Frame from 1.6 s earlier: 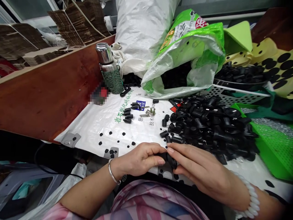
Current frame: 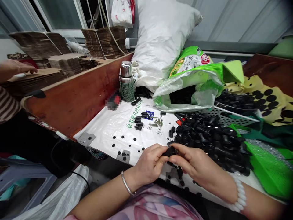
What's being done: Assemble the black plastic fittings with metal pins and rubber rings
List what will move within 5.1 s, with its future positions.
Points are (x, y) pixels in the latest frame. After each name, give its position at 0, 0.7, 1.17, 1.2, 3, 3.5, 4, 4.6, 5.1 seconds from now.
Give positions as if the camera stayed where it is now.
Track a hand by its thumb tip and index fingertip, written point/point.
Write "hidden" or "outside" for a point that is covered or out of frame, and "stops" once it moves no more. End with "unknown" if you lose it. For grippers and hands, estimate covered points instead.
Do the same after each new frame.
black plastic fitting: (170, 152) (179, 153) (185, 135) (190, 130) hidden hidden hidden hidden hidden
left hand: (168, 156)/(172, 155) (177, 156)/(177, 162) (166, 134)/(166, 126) (162, 129)/(162, 123) (186, 99)/(187, 95) (186, 103)/(186, 97) (189, 94)/(187, 92) (159, 118)/(157, 114) (169, 122)/(175, 124)
right hand: (171, 155)/(168, 148) (184, 158)/(173, 143) (189, 137)/(186, 128) (193, 134)/(191, 124) (171, 136)/(169, 137) unknown

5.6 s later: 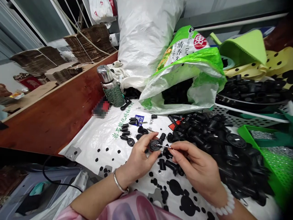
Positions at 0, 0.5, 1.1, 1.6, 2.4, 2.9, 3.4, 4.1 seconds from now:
black round slotted disc: (155, 145) (160, 150) (164, 154) (168, 147) (171, 146) (167, 151) (165, 152) (164, 160)
black plastic sleeve: hidden hidden hidden hidden (141, 134) (152, 145) (157, 150) (155, 159)
left hand: (159, 151)/(158, 133) (162, 156)/(166, 141) (165, 162)/(167, 148) (130, 122)/(131, 118) (146, 137)/(148, 133) (158, 148)/(158, 144) (163, 156)/(166, 145) (161, 167)/(165, 163)
right hand: (173, 150)/(171, 148) (168, 154)/(164, 153) (167, 151)/(164, 153) (173, 147)/(172, 148) (177, 146)/(175, 147) (174, 151)/(171, 150) (172, 151)/(169, 151) (172, 159)/(166, 158)

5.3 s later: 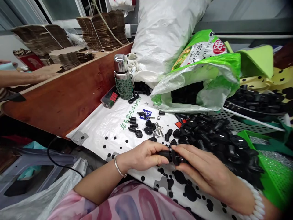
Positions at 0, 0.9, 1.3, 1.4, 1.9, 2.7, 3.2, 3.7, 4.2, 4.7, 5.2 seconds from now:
black round slotted disc: (174, 156) (169, 149) (169, 154) (170, 156) (174, 154) (173, 160) (171, 159) (175, 162) (173, 180) (169, 158) (170, 157)
black plastic sleeve: (165, 155) (161, 147) (161, 151) (162, 152) (166, 151) (166, 157) (164, 157) (167, 159) (165, 174) (162, 153) (164, 154)
left hand: (170, 162)/(173, 162) (167, 151)/(171, 149) (165, 157)/(168, 155) (166, 158)/(168, 157) (169, 157)/(170, 154) (168, 163)/(168, 165) (170, 166)/(165, 168) (172, 168)/(167, 170) (168, 183)/(165, 184) (165, 159)/(167, 155) (165, 160)/(166, 160)
right hand: (182, 164)/(174, 149) (173, 156)/(169, 137) (173, 160)/(167, 145) (175, 161)/(168, 146) (178, 161)/(174, 145) (183, 163)/(176, 158) (179, 159)/(174, 158) (180, 170)/(170, 152) (181, 185)/(164, 162) (172, 168)/(164, 147) (172, 167)/(166, 148)

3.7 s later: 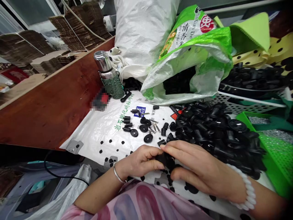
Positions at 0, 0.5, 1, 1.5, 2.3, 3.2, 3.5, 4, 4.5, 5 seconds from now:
black round slotted disc: (168, 161) (168, 180) (162, 157) (164, 156) (161, 148) (166, 152) (165, 146) (166, 143) (164, 143) (167, 145)
black plastic sleeve: (160, 158) (159, 175) (155, 153) (157, 153) hidden hidden hidden hidden hidden hidden
left hand: (167, 167)/(162, 169) (162, 184)/(162, 183) (159, 159)/(162, 153) (159, 159)/(161, 158) (159, 151)/(162, 144) (163, 153)/(165, 149) (161, 150)/(163, 144) (165, 148)/(164, 149) (164, 152)/(161, 131) (162, 157)/(174, 144)
right hand: (173, 170)/(161, 152) (174, 187)/(155, 164) (165, 168)/(154, 147) (165, 167)/(157, 148) (157, 155)/(160, 144) (168, 157)/(159, 144) (160, 156)/(166, 142) (164, 152)/(167, 137) (167, 151)/(160, 142) (171, 152)/(167, 142)

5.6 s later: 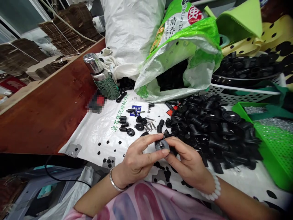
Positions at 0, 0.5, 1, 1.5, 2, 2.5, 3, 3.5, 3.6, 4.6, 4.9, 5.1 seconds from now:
black round slotted disc: (162, 147) (163, 149) (163, 152) (165, 148) (166, 147) (164, 145) (161, 142) (160, 142) (161, 142) (162, 143) (162, 141) (161, 138)
left hand: (154, 155)/(169, 151) (163, 160)/(164, 136) (166, 157)/(167, 139) (171, 159)/(169, 136) (171, 156)/(167, 138) (165, 148)/(166, 137) (158, 141)/(163, 131) (157, 141)/(162, 131) (158, 141)/(163, 132) (159, 140)/(161, 138) (158, 138)/(162, 136) (157, 135)/(162, 131)
right hand: (166, 151)/(161, 145) (167, 154)/(165, 147) (167, 154)/(166, 147) (167, 153)/(162, 146) (167, 152)/(165, 145) (167, 149)/(166, 144) (167, 148)/(163, 140) (168, 148)/(165, 141) (169, 149)/(165, 142) (168, 151)/(162, 136) (167, 147)/(166, 134) (167, 144)/(165, 135)

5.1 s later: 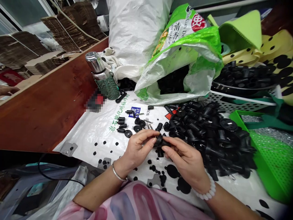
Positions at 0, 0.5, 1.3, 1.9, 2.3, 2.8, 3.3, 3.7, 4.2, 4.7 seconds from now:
black round slotted disc: (159, 142) (159, 137) (146, 129) (144, 128) (141, 128) (142, 128) (156, 138) (159, 143) (160, 149) (166, 147)
flat metal pin: hidden hidden hidden hidden hidden hidden (157, 136) (159, 143) (159, 150) (165, 148)
black plastic sleeve: (166, 144) (165, 142) (151, 132) (150, 131) hidden hidden hidden hidden hidden hidden
left hand: (155, 139)/(161, 135) (157, 141)/(160, 130) (145, 135)/(146, 125) (144, 133)/(144, 124) (140, 133)/(141, 124) (142, 134)/(143, 124) (152, 147)/(155, 127) (160, 156)/(158, 133) (164, 158)/(170, 136) (168, 154)/(169, 139)
right hand: (164, 148)/(163, 139) (163, 147)/(163, 137) (150, 134)/(149, 135) (147, 134)/(148, 132) (142, 128)/(146, 137) (144, 129)/(147, 137) (159, 144)/(155, 141) (158, 150)/(156, 141) (162, 153)/(161, 144) (164, 152)/(165, 145)

